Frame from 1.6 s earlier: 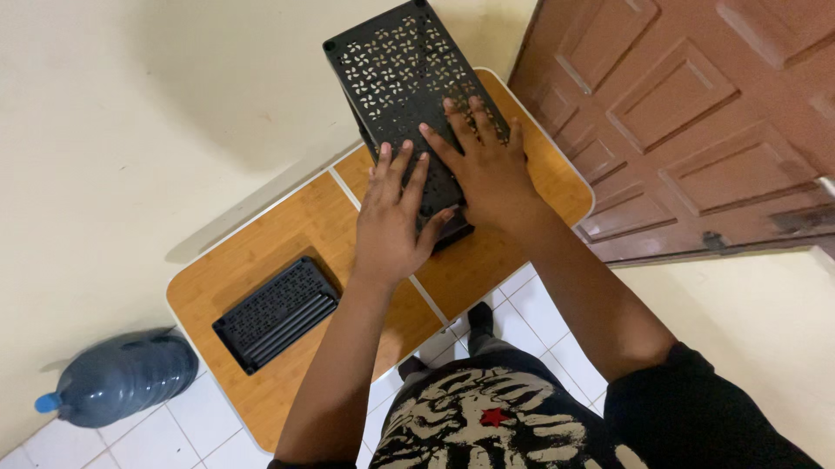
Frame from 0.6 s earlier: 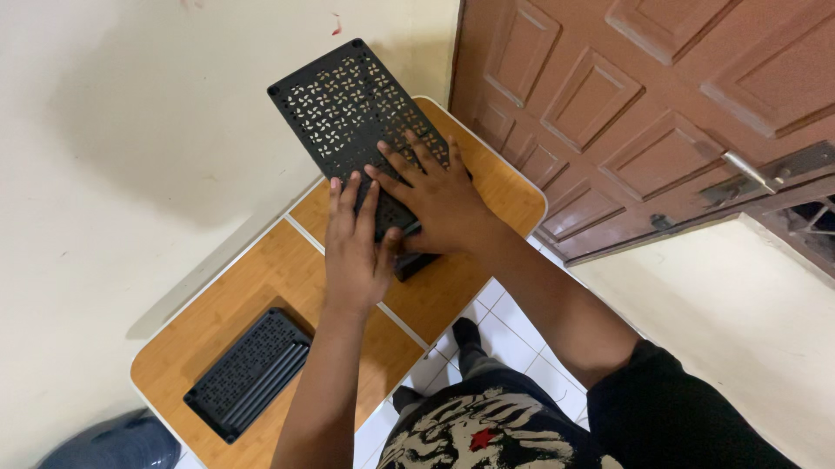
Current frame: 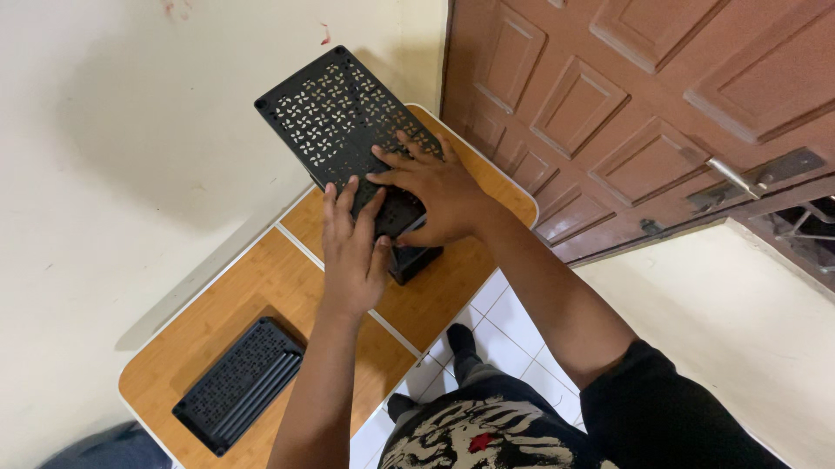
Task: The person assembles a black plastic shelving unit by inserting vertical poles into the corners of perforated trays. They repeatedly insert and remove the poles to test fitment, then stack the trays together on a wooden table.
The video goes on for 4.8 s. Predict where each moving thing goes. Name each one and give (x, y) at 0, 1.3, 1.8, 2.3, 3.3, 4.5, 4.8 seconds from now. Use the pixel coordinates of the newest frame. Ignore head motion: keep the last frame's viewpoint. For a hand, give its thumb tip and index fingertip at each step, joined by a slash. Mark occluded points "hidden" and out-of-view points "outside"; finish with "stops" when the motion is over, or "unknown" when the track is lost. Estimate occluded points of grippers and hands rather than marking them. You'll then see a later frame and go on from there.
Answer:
black plastic shelving unit: (356, 154) (356, 162) (368, 161) (371, 175) (364, 191) (341, 197) (315, 211)
left hand: (387, 232)/(380, 191) (399, 258)/(381, 205) (385, 271)/(356, 209) (414, 259)/(359, 218) (397, 279)/(351, 227) (365, 292)/(351, 280) (326, 304)/(331, 289)
right hand: (404, 243)/(373, 180) (376, 178)/(380, 125) (392, 183)/(390, 129) (406, 184)/(397, 141) (405, 201)/(399, 162) (373, 244)/(364, 226) (351, 260)/(341, 242)

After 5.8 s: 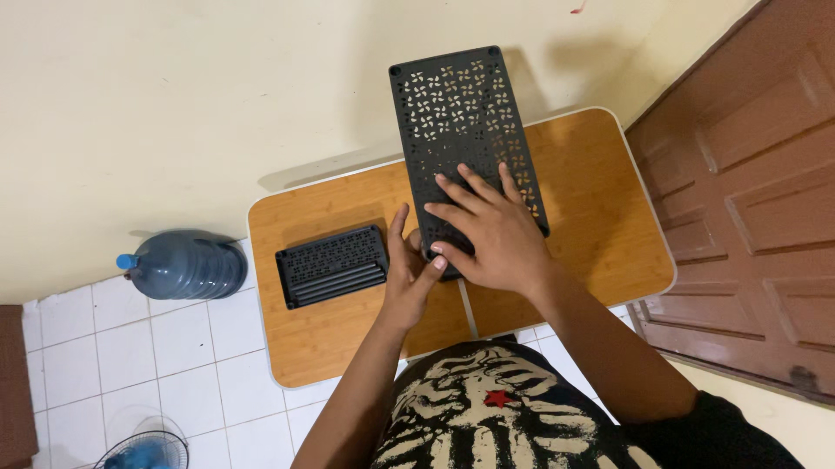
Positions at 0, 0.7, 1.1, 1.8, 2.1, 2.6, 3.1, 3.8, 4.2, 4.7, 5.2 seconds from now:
black plastic shelving unit: (467, 159) (473, 149) (474, 150) (474, 151) (476, 147) (477, 145) (477, 152) (482, 155) (491, 158) (502, 161) (496, 155)
left hand: (441, 257)/(405, 206) (471, 264)/(446, 209) (476, 265)/(465, 216) (454, 228)/(471, 205) (461, 234)/(471, 205) (457, 237)/(480, 202) (494, 236)/(509, 207) (496, 235)/(507, 200) (496, 228)/(504, 191) (510, 233)/(516, 193) (495, 242)/(512, 196)
right hand: (434, 247)/(430, 207) (467, 241)/(466, 209) (472, 223)/(470, 204) (473, 267)/(497, 261) (484, 248)/(465, 230) (477, 255)/(464, 227) (515, 251)/(495, 242) (512, 242)/(519, 221) (518, 242)/(524, 224) (533, 243)/(532, 222) (531, 235)/(542, 219)

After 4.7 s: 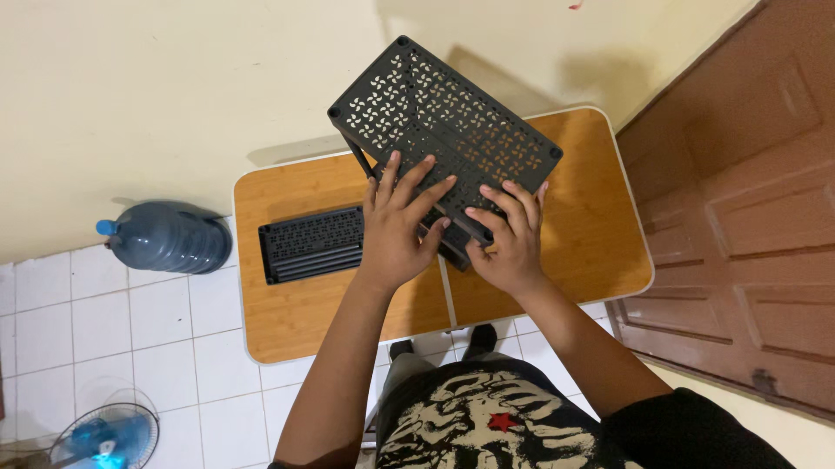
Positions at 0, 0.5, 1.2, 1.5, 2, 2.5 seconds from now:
black plastic shelving unit: (444, 147) (437, 140) (433, 141) (435, 141) (441, 140) (441, 164)
left hand: (446, 222)/(452, 180) (431, 230)/(447, 183) (424, 231)/(443, 185) (424, 226)/(448, 185) (423, 220)/(451, 184) (351, 186)/(320, 135)
right hand: (475, 234)/(471, 212) (473, 226)/(479, 209) (468, 232)/(476, 212) (476, 227)/(481, 205) (480, 226)/(485, 208) (481, 242)/(488, 226)

